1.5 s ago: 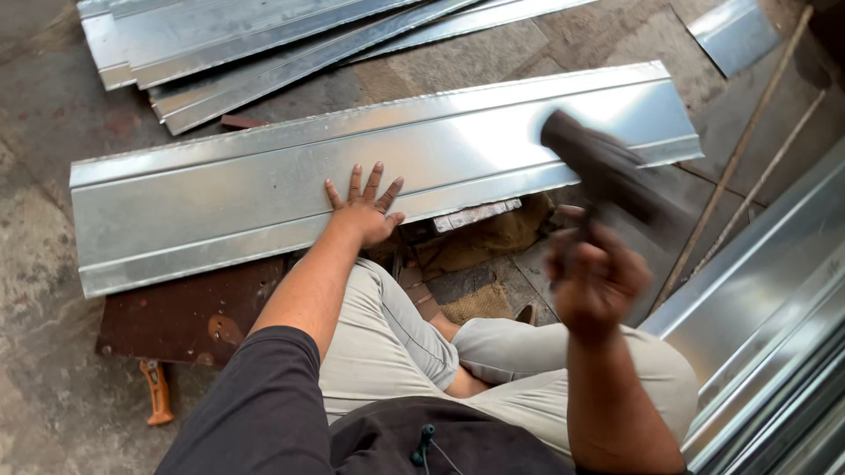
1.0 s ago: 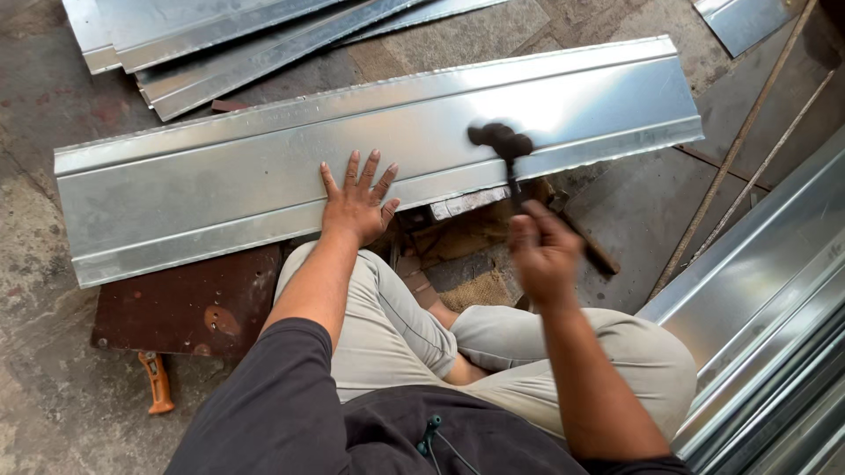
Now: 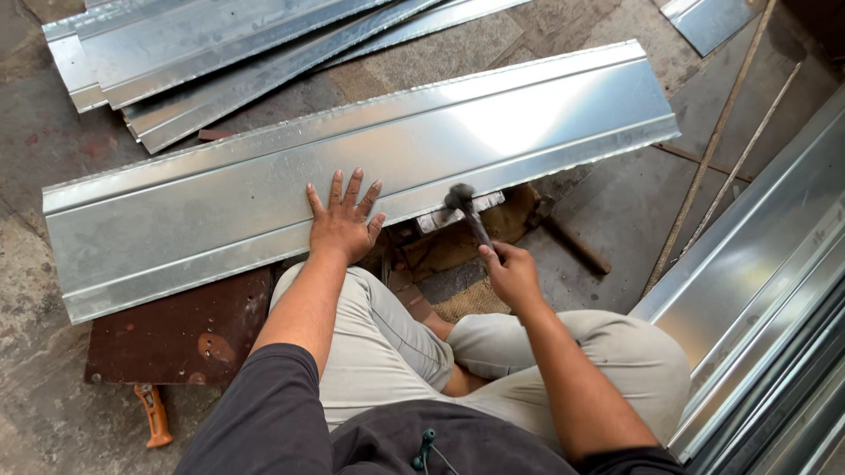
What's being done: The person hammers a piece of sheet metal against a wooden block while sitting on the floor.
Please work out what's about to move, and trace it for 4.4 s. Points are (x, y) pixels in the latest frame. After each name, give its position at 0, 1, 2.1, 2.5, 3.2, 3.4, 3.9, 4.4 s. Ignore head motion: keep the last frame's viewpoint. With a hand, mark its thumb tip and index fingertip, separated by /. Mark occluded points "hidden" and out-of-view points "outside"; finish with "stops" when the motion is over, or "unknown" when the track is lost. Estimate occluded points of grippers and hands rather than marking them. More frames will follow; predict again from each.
ball-peen hammer: (471, 220) (689, 218) (638, 143) (502, 195) (556, 148) (676, 171) (584, 135) (510, 171)
long grooved metal sheet: (363, 178) (363, 178) (345, 177) (342, 187) stops
left hand: (382, 215)/(378, 182) (380, 214)/(376, 182) (375, 213)/(371, 180) (373, 218)/(368, 184) (375, 217)/(367, 183) (374, 216)/(367, 183) (380, 232)/(372, 185) (371, 234)/(372, 187)
right hand: (488, 238)/(491, 237) (605, 258)/(593, 223) (602, 218)/(587, 204) (510, 223)/(508, 230) (555, 209)/(542, 219) (611, 222)/(596, 199) (575, 207)/(556, 214) (513, 226)/(510, 225)

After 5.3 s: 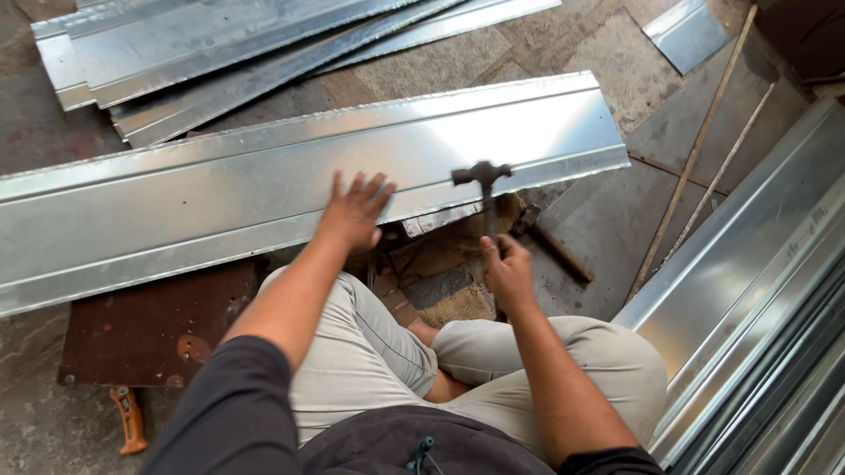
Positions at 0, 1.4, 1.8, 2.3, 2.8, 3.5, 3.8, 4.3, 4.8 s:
ball-peen hammer: (487, 198) (513, 216) (590, 161) (525, 149) (472, 187) (543, 143) (481, 195) (592, 227) (616, 188)
long grooved metal sheet: (312, 189) (301, 183) (299, 183) (295, 194) (293, 191) (292, 187) (290, 186) (285, 189) (280, 185)
left hand: (371, 234)/(389, 186) (367, 222)/(380, 177) (368, 223)/(379, 177) (356, 227)/(368, 181) (356, 228)/(365, 182) (345, 228)/(353, 181) (343, 228)/(351, 182) (335, 230)/(345, 185) (330, 229)/(339, 184)
right hand: (485, 239)/(483, 250) (474, 230)/(481, 215) (549, 215)/(538, 195) (519, 213)/(516, 195) (485, 216)/(483, 214) (528, 203)/(524, 191) (484, 224)/(487, 214) (525, 235)/(528, 205) (552, 229)/(556, 193)

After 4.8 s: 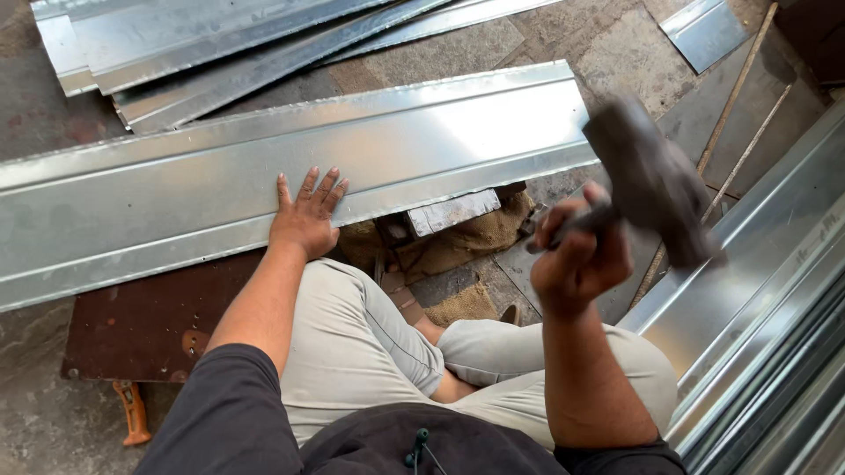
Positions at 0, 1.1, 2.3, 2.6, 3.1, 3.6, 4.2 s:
ball-peen hammer: (634, 201) (615, 147) (622, 153) (478, 215) (533, 211) (663, 224) (619, 201)
long grooved metal sheet: (285, 183) (266, 193) (260, 192) (260, 189) (256, 183) stops
left hand: (335, 228)/(345, 183) (321, 233)/(331, 187) (312, 239)/(324, 193) (308, 237)/(320, 192) (302, 238)/(314, 193) (298, 238)/(311, 193) (292, 238)/(306, 195)
right hand: (565, 240)/(570, 202) (583, 215)/(566, 198) (583, 219)/(574, 204) (492, 230)/(494, 224) (515, 238)/(518, 224) (596, 252)/(591, 214) (572, 235)/(566, 210)

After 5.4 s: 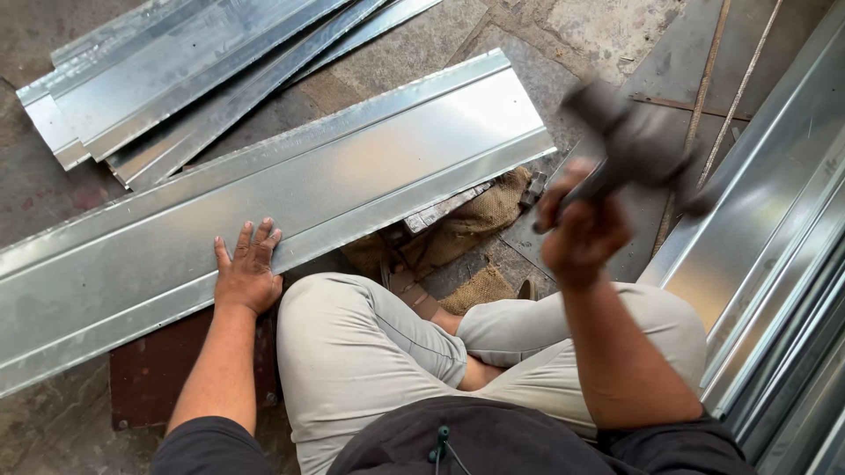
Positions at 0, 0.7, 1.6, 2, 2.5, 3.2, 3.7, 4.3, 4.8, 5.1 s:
ball-peen hammer: (618, 169) (503, 188) (569, 154) (455, 214) (557, 209) (458, 208) (541, 196) (542, 192) (625, 160) (472, 203)
long grooved metal sheet: (235, 224) (226, 226) (230, 214) (219, 223) (218, 216) (207, 223) (201, 226) (196, 220) (192, 222) (187, 228)
left hand: (275, 275)/(277, 231) (274, 279)/(268, 233) (360, 229)/(372, 187) (356, 234)/(366, 191) (353, 235)/(361, 193) (343, 236)/(352, 195) (340, 239)/(349, 196) (332, 243)/(342, 200) (329, 240)/(340, 200) (325, 241)/(335, 198)
right hand: (569, 206)/(559, 185) (512, 222)/(508, 210) (558, 218)/(549, 216) (476, 235)/(478, 223) (521, 233)/(523, 207) (479, 227)/(483, 217) (524, 225)/(522, 208) (531, 234)/(520, 215) (574, 215)/(554, 193) (490, 221)/(492, 219)

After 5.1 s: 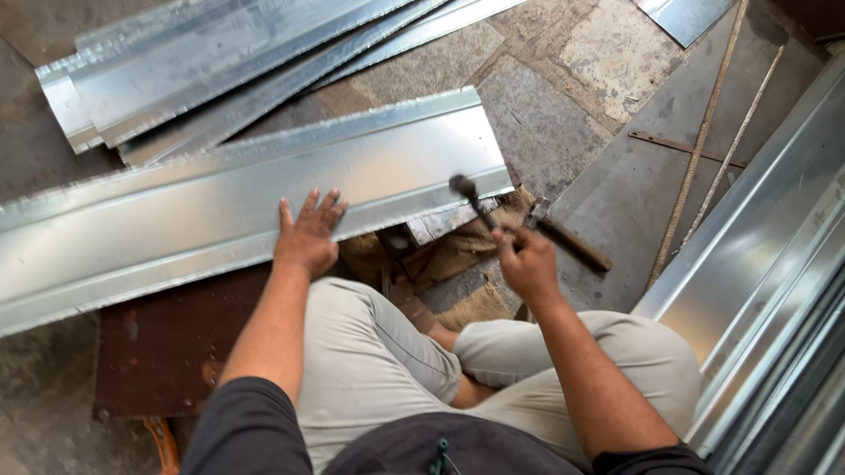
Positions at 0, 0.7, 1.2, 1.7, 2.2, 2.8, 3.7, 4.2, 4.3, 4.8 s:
ball-peen hammer: (479, 208) (512, 166) (486, 205) (482, 214) (517, 199) (504, 210) (570, 165) (534, 167) (565, 170) (519, 199)
long grooved metal sheet: (195, 211) (185, 202) (185, 212) (183, 197) (181, 201) (175, 193) (175, 202) (174, 201) (175, 204) (174, 211)
left hand: (330, 235)/(343, 194) (321, 239)/(336, 198) (318, 238)/(331, 198) (310, 241)/(324, 201) (310, 245)/(323, 205) (304, 242)/(316, 204) stops
right hand: (495, 228)/(497, 226) (526, 210)/(516, 216) (501, 227)/(505, 229) (498, 232)/(498, 230) (527, 229)/(519, 227) (510, 239)/(512, 234) (566, 225)/(555, 214) (535, 216)/(529, 224) (553, 223)/(543, 221) (522, 225)/(528, 224)

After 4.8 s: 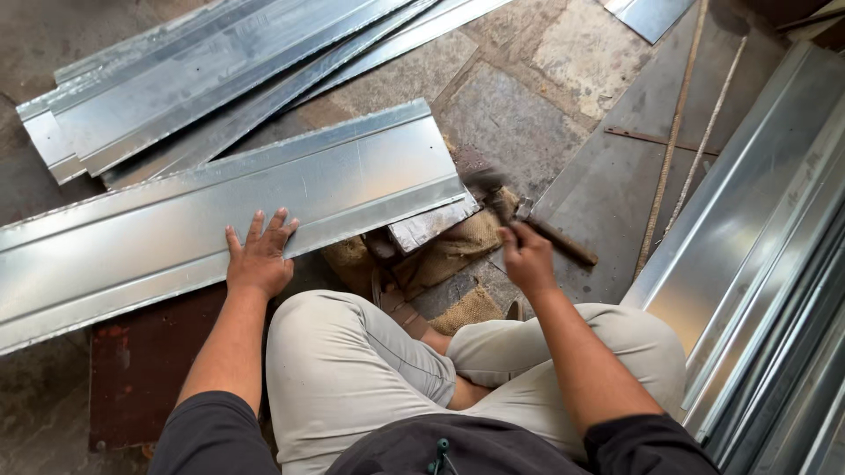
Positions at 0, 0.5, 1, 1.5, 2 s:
ball-peen hammer: (495, 201) (519, 165) (512, 182) (508, 237) (501, 287)
long grooved metal sheet: (154, 231) (150, 223) (154, 224) (147, 226) (149, 255)
left hand: (287, 259)/(293, 220) (283, 261)/(292, 224) (281, 266)/(291, 231) (277, 259)/(290, 223) (279, 240)/(292, 223)
right hand: (500, 226)/(507, 225) (533, 212)/(525, 220) (515, 223)/(514, 216) (498, 254)/(497, 257) (512, 243)/(520, 230)

